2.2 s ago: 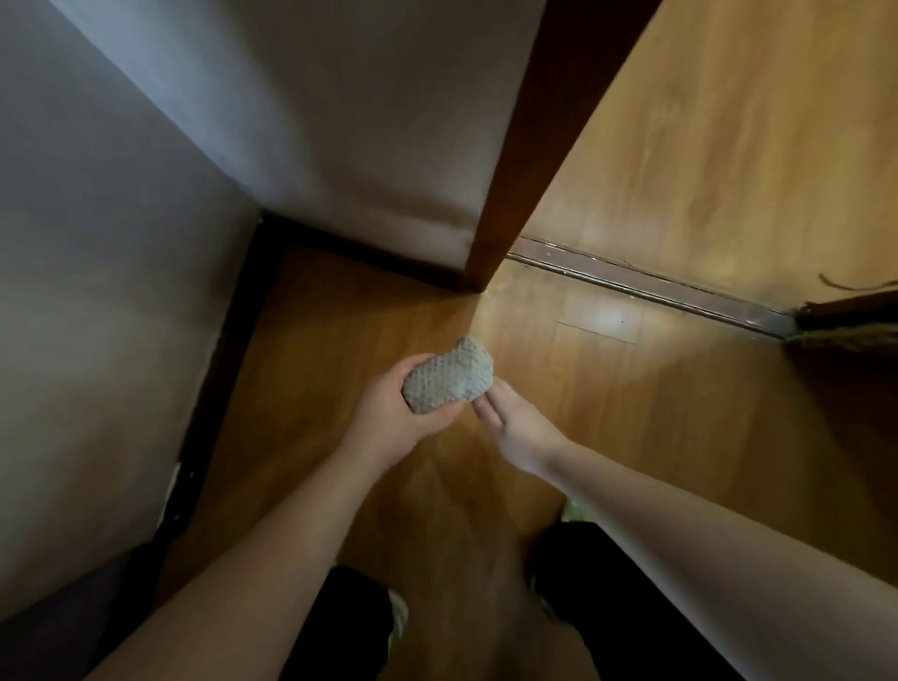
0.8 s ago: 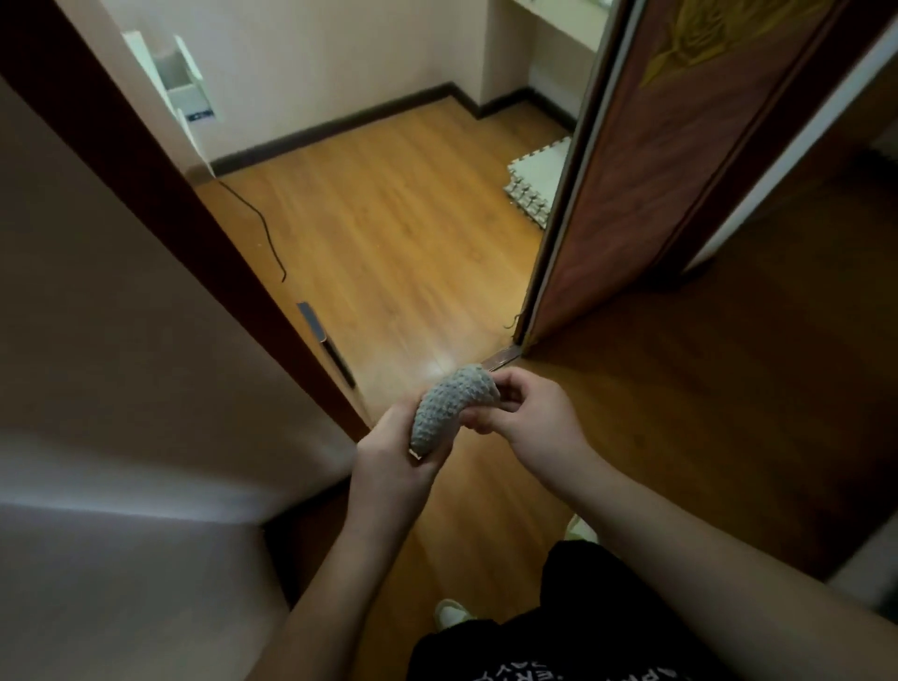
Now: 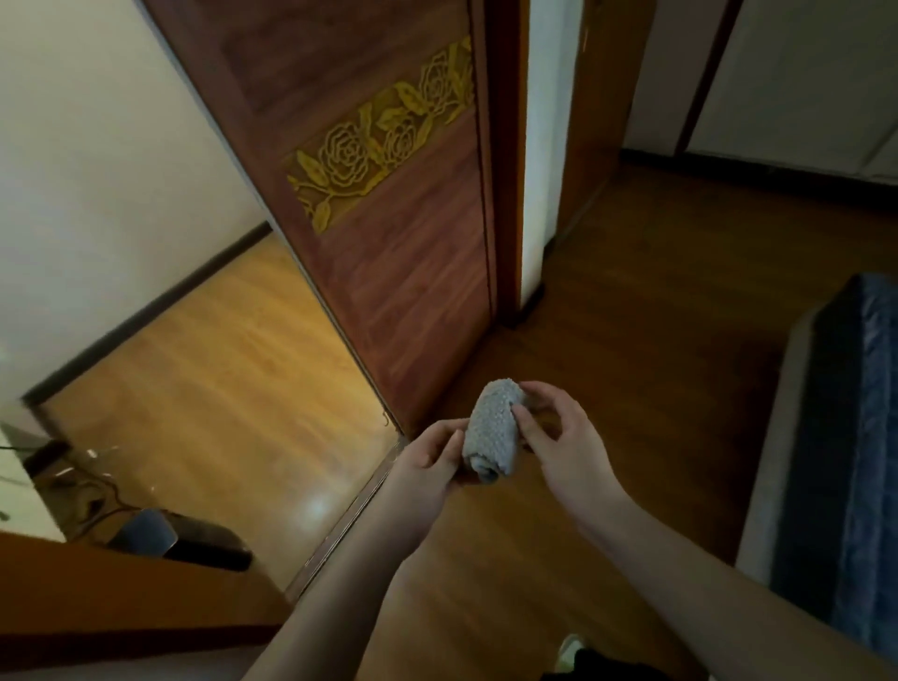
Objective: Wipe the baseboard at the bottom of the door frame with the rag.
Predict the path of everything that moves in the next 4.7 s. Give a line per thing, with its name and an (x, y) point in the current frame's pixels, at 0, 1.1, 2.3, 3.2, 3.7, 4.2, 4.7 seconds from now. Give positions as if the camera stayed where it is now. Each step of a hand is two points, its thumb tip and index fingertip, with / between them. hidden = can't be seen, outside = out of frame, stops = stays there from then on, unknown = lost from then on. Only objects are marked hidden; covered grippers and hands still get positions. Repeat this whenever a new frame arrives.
folded gray rag: (492, 428) (620, 229) (629, 145) (608, 169) (588, 245) (566, 281) (550, 283)
left hand: (465, 431)/(485, 428) (604, 217)/(610, 213) (622, 139)/(612, 147) (596, 169)/(589, 173) (553, 259)/(547, 253) (553, 309)/(544, 298) (549, 333)/(537, 316)
right hand: (516, 404)/(519, 379) (626, 227)/(630, 220) (625, 148)/(623, 147) (606, 173)/(601, 161) (584, 247)/(589, 240) (564, 286)/(567, 275) (550, 285)/(553, 277)

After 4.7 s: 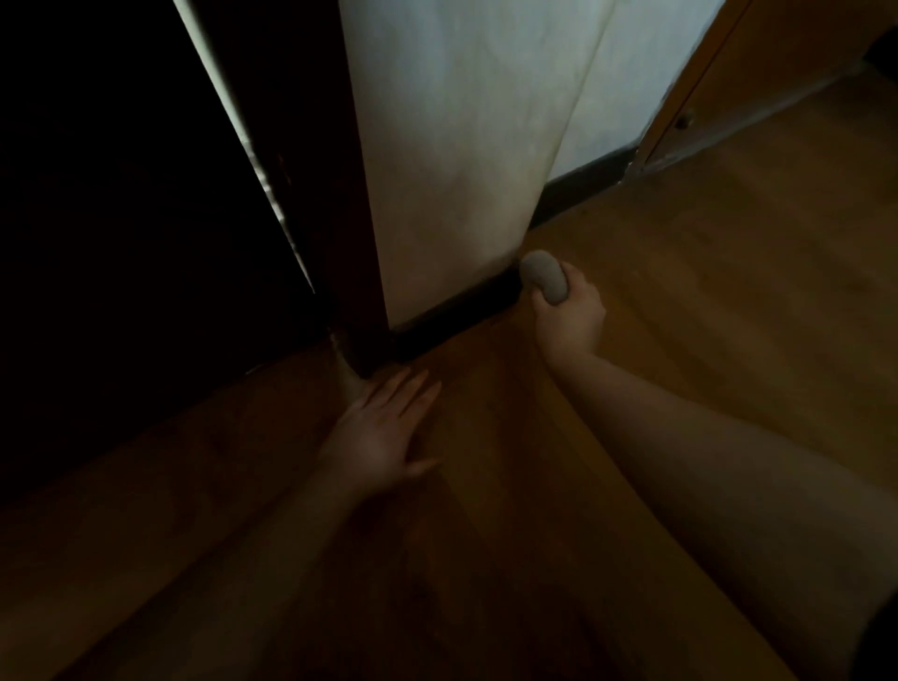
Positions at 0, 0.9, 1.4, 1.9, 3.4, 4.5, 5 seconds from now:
folded gray rag: (544, 275) (414, 345) (545, 295) (432, 343) (416, 361) (701, 324) (700, 368)
left hand: (444, 453)/(437, 372) (380, 484)/(366, 402) (393, 489)/(388, 413) (390, 492)/(389, 414) (389, 493)/(389, 411) (505, 418)/(513, 367) (577, 404)/(580, 345)
right hand: (539, 286)/(564, 261) (410, 363)/(423, 328) (533, 305)/(557, 285) (420, 357)/(443, 331) (406, 381)/(428, 349) (698, 344)/(701, 301) (695, 382)/(712, 352)

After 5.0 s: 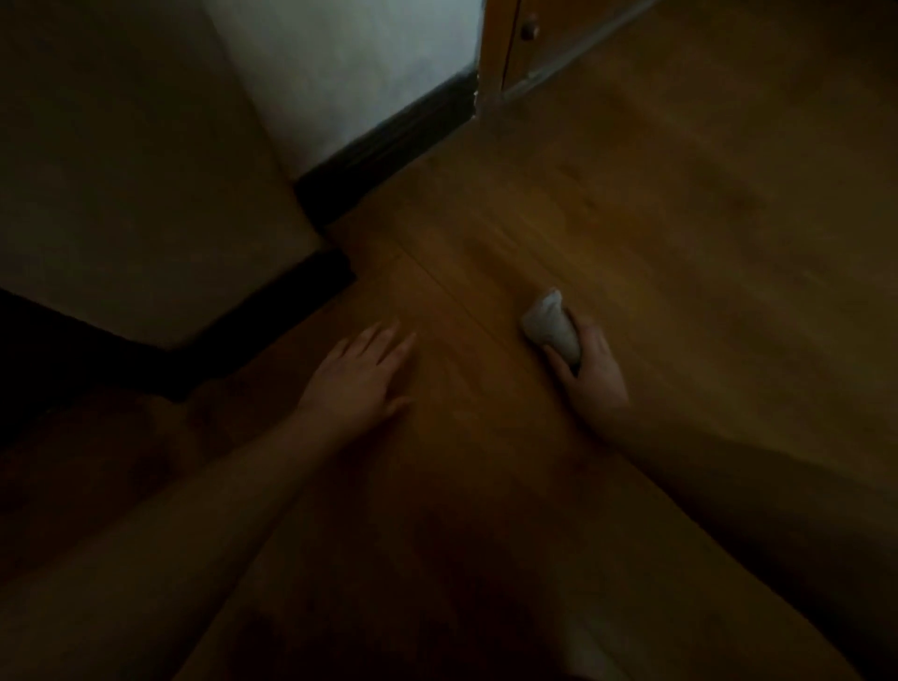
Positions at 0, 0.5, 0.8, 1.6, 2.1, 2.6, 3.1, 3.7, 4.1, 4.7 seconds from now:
folded gray rag: (551, 327) (541, 328) (541, 328) (519, 94) (486, 93) (412, 144) (332, 210) (493, 102) (458, 83) (314, 196)
left hand: (415, 392)/(413, 325) (391, 354)/(398, 283) (379, 346)/(390, 278) (408, 354)/(402, 278) (391, 354)/(369, 294) (384, 356)/(360, 296) stops
right hand: (544, 345)/(565, 307) (537, 354)/(559, 310) (536, 354)/(558, 309) (506, 107)/(533, 86) (474, 104)/(502, 85) (399, 157)/(418, 133) (335, 233)/(331, 206) (481, 115)/(503, 93) (443, 101)/(460, 73) (311, 215)/(305, 187)

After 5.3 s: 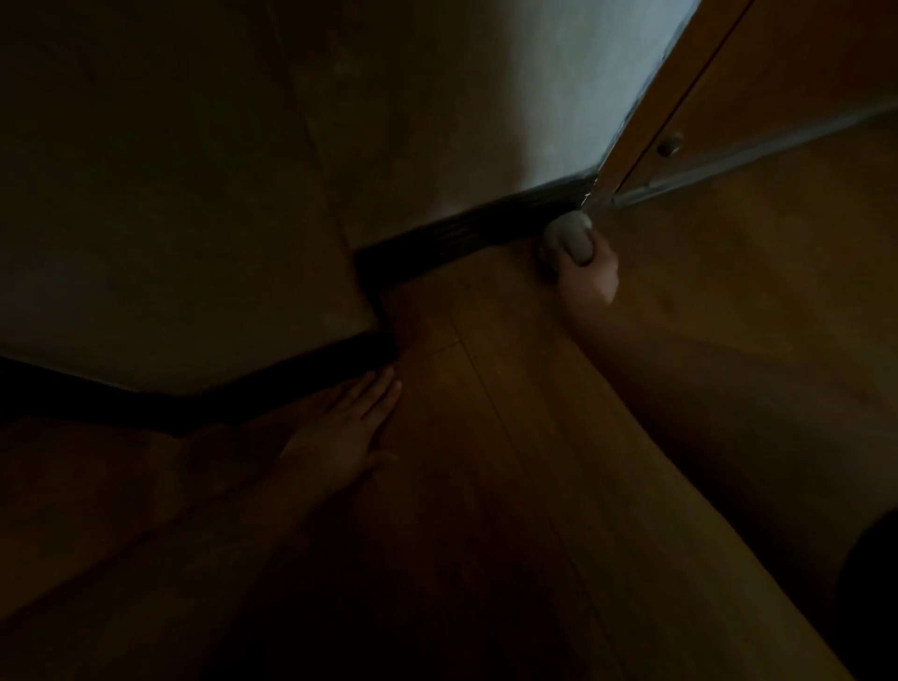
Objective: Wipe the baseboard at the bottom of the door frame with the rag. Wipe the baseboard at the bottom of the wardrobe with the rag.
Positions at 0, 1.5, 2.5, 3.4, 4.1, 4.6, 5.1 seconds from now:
folded gray rag: (570, 237) (423, 269) (623, 221) hidden hidden hidden hidden
right hand: (563, 246)/(586, 224) (429, 278)/(435, 259) (608, 236)/(644, 203) unknown

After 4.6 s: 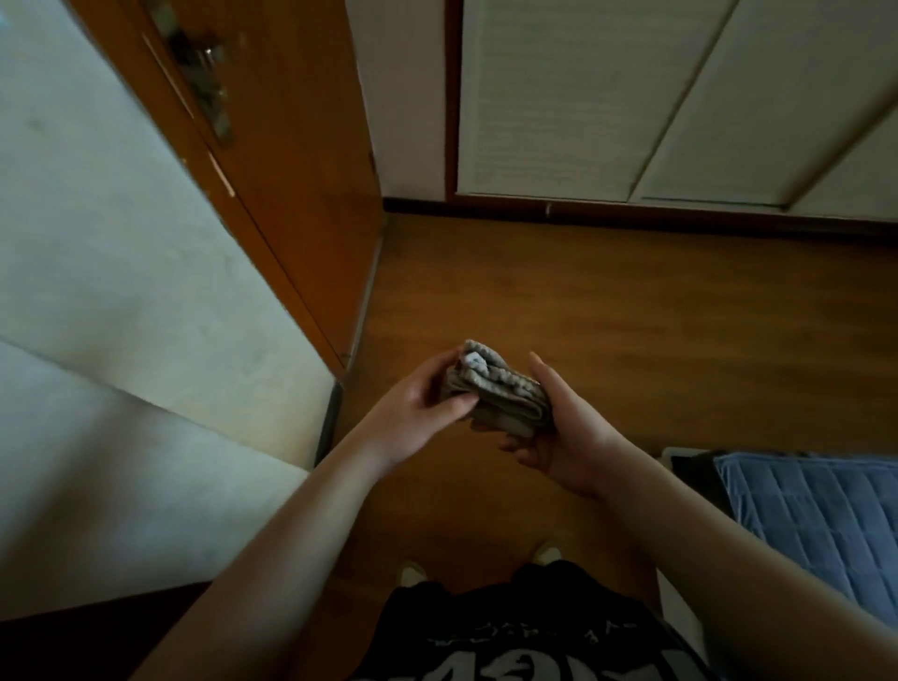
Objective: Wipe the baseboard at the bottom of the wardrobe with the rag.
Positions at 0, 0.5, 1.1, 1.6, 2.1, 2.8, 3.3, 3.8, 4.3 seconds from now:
folded gray rag: (495, 389) (613, 360) (527, 280) (468, 197) (528, 127) (494, 87) (450, 44) (489, 29) (465, 57)
left hand: (483, 390)/(478, 347) (628, 324)/(593, 331) (529, 272)/(514, 253) (462, 188)/(461, 175) (509, 131)/(517, 109) (475, 90)/(497, 64) (444, 32)/(446, 22) (483, 25)/(485, 19) (449, 72)/(456, 56)
right hand: (524, 356)/(479, 397) (643, 347)/(616, 343) (537, 260)/(526, 266) (480, 194)/(480, 185) (543, 125)/(536, 110) (503, 60)/(495, 101) (447, 50)/(452, 59) (486, 28)/(491, 32) (462, 56)/(465, 41)

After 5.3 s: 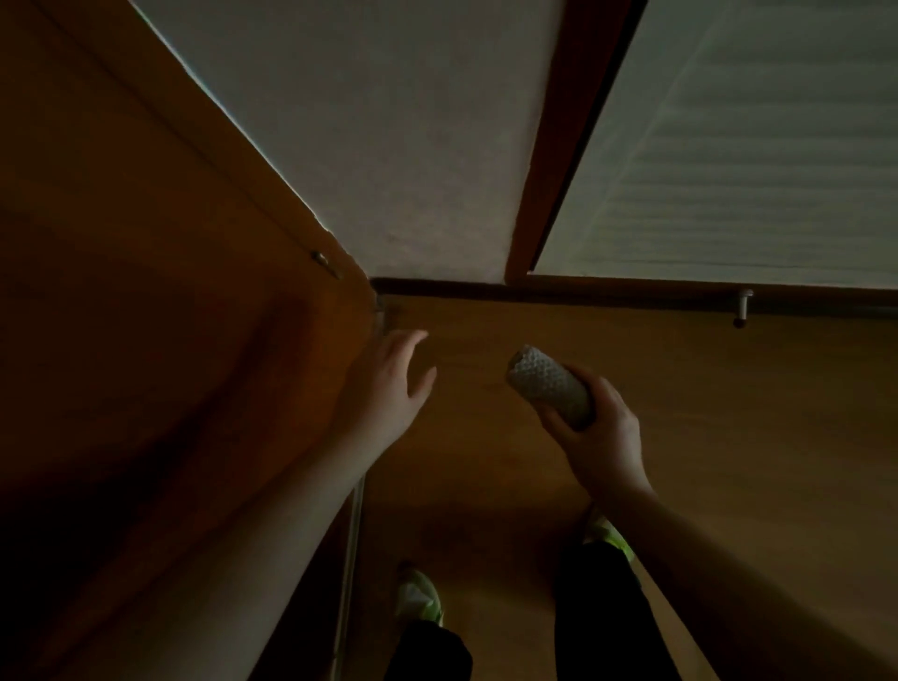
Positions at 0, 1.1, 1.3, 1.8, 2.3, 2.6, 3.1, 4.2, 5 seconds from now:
folded gray rag: (549, 385) (416, 320) (408, 315) (383, 303) (419, 302) (487, 307) (479, 311) (480, 302) (442, 302)
left hand: (434, 368)/(422, 327) (423, 409)/(399, 359) (422, 409)/(397, 361) (418, 408)/(396, 360) (420, 409)/(398, 362) (421, 410)/(398, 362) (423, 409)/(400, 360) (424, 411)/(399, 361) (435, 401)/(409, 354)
right hand: (538, 409)/(559, 364) (415, 331)/(425, 309) (407, 325)/(416, 305) (382, 312)/(394, 296) (421, 312)/(437, 296) (487, 316)/(506, 301) (473, 320)/(492, 306) (480, 312)/(497, 296) (440, 312)/(455, 298)

